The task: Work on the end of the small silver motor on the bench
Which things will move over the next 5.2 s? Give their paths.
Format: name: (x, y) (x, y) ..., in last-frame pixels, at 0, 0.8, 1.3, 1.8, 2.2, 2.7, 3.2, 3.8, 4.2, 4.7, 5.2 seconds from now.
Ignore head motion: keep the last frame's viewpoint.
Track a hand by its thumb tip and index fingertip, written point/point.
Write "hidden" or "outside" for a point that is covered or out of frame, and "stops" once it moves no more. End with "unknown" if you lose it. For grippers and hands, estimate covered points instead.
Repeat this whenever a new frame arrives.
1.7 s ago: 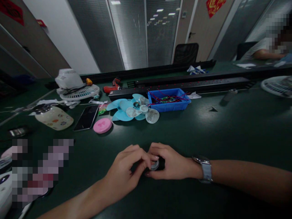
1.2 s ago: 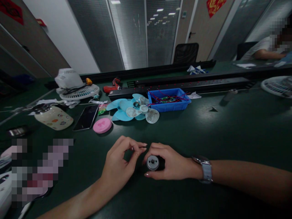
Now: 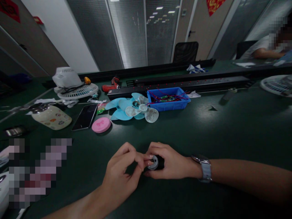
left hand: (142, 159)/(143, 169) (148, 183)/(146, 189) (143, 173)/(145, 184) (144, 172)/(145, 182) (145, 176)/(146, 181) (141, 165)/(146, 175) (141, 162)/(145, 171) (147, 163)/(148, 166) (147, 164)/(148, 167) (145, 165)/(149, 169) (146, 163)/(148, 165)

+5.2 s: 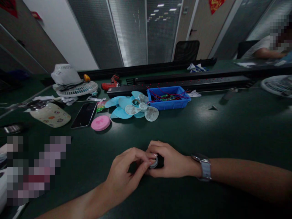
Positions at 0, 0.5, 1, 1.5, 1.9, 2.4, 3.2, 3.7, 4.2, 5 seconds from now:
left hand: (146, 162)/(148, 163) (149, 161)/(148, 158) (149, 160)/(154, 155) (149, 161)/(146, 158) (150, 163)/(147, 160) (147, 161)/(151, 163) (148, 166)/(154, 168) (153, 160)/(148, 155) (148, 158)/(144, 156) (148, 159)/(138, 158)

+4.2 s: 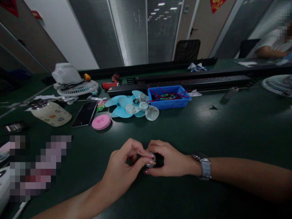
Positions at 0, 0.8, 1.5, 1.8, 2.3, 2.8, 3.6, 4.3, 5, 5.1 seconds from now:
left hand: (149, 157)/(144, 155) (148, 158)/(138, 156) (142, 144)/(137, 137) (140, 143)/(137, 141) (150, 158)/(142, 160) (153, 162)/(150, 161) (151, 161)/(154, 160) stops
right hand: (146, 175)/(147, 162) (146, 177)/(146, 162) (147, 177)/(143, 163) (147, 176)/(143, 162) (146, 177)/(146, 162) (146, 175)/(151, 162) (146, 175)/(152, 163) (146, 174)/(151, 162) (148, 172)/(153, 162) (147, 172)/(153, 162)

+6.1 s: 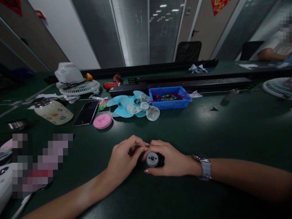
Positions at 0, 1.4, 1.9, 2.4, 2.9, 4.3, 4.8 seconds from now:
left hand: (143, 147)/(144, 148) (137, 146)/(142, 146) (139, 148)/(145, 149) (140, 145)/(142, 148) (147, 157)/(141, 166) (151, 160)/(149, 165) (148, 161)/(151, 168)

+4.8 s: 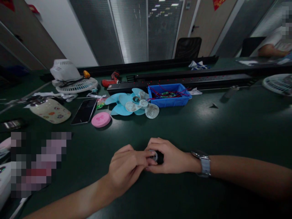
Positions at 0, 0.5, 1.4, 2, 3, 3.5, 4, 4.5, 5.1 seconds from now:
left hand: (147, 159)/(150, 166) (147, 161)/(150, 171) (147, 164)/(149, 172) (146, 165)/(148, 173) (145, 160)/(147, 171) (148, 163)/(149, 170) (145, 157)/(147, 166) (145, 155)/(146, 161) (145, 156)/(146, 163)

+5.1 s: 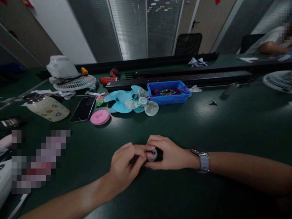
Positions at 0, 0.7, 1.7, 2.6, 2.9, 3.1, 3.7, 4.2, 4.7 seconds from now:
left hand: (144, 153)/(145, 160) (144, 155)/(145, 165) (147, 158)/(145, 162) (150, 160)/(150, 163) stops

